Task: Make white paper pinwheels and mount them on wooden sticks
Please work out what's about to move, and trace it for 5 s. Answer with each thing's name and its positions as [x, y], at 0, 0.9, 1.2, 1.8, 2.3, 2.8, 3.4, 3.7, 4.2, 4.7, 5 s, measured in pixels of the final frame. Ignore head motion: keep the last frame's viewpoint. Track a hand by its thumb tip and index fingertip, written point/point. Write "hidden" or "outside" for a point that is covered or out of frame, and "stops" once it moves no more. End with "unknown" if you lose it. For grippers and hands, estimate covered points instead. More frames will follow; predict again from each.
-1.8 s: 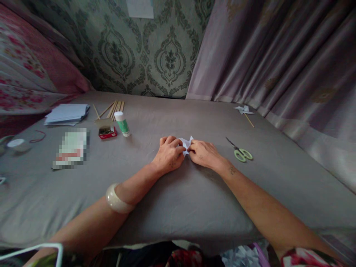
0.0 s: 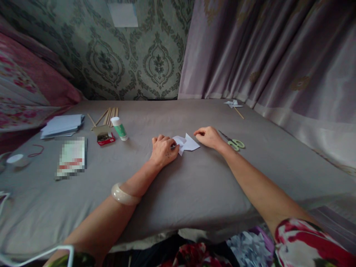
left hand: [178, 146]/[176, 149] [170, 140]/[171, 142] [170, 137]/[170, 139] [176, 139]/[177, 138] [183, 151]/[183, 153] stops
right hand: [197, 137]/[193, 137] [197, 147]/[191, 141] [190, 151]/[186, 149] [187, 154]/[186, 156] [188, 150]/[186, 152] [187, 145]/[186, 144] [186, 145]/[186, 144] [186, 145]/[185, 144] [186, 146]/[184, 147] [186, 146]/[182, 147] [190, 142]/[184, 141]

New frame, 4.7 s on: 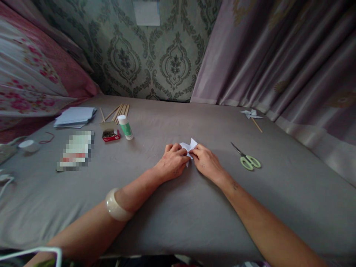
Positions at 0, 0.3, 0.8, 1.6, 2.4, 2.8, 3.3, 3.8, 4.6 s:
white paper pinwheel: [189, 151] [189, 151] [189, 150] [190, 151] [186, 149] [188, 150] [188, 149] [196, 149] [194, 150]
left hand: [187, 162]/[190, 162] [186, 162]/[189, 161] [186, 162]/[189, 162] [170, 142]/[174, 142] [171, 144]/[175, 143] [171, 144]/[175, 142] [171, 144]/[175, 143] [173, 148]/[177, 148] [171, 149]/[175, 149]
right hand: [192, 154]/[187, 154] [197, 151]/[190, 149] [194, 156]/[191, 159] [199, 147]/[194, 147] [194, 156]/[186, 153] [194, 153]/[195, 152] [190, 162]/[190, 162] [205, 157]/[204, 158] [196, 159]/[195, 162]

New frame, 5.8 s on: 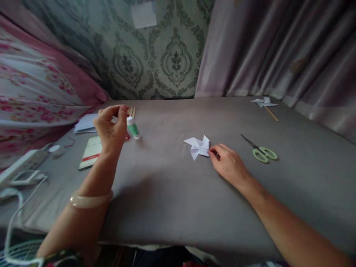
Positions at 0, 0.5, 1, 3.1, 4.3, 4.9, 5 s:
right hand: [209, 152]/[208, 154] [210, 152]/[210, 154] [209, 153]/[209, 154] [210, 152]/[210, 155] [210, 152]/[210, 155] [213, 149]/[210, 149] [213, 148]/[210, 147]

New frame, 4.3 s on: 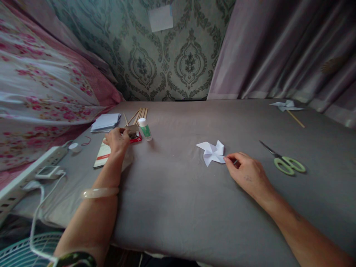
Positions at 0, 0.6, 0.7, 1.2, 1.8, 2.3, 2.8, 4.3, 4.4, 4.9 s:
white paper pinwheel: [212, 153] [212, 153] [212, 153] [212, 153] [212, 153] [212, 153] [214, 151] [220, 151] [221, 150] [226, 149]
small metal thumbtack: hidden hidden hidden [186, 139] [218, 154] [218, 156] [231, 145] [224, 154] [225, 154] [229, 151]
left hand: [127, 131]/[127, 132] [133, 122]/[134, 121] [143, 124]/[144, 124] [185, 140]/[184, 146] [217, 156]/[214, 158] [215, 153]/[212, 157] [203, 146]/[207, 141] [222, 135]/[218, 138] [222, 135]/[219, 139] [227, 153]/[230, 146]
right hand: [226, 158]/[226, 162] [230, 155]/[227, 155] [231, 154]/[227, 153] [223, 156]/[221, 159] [223, 161]/[216, 161] [224, 157]/[220, 159] [233, 147]/[231, 146] [228, 155]/[225, 154] [229, 154]/[226, 154] [233, 151]/[229, 151]

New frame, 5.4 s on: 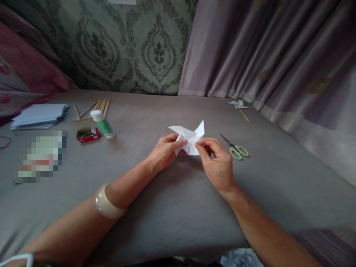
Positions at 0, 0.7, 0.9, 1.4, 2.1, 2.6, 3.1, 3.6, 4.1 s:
left hand: [189, 142]/[188, 139] [192, 145]/[191, 145] [192, 144]/[192, 144] [193, 145]/[194, 144] [192, 145]/[194, 145] [192, 145]/[194, 145] [193, 146]/[193, 144] stops

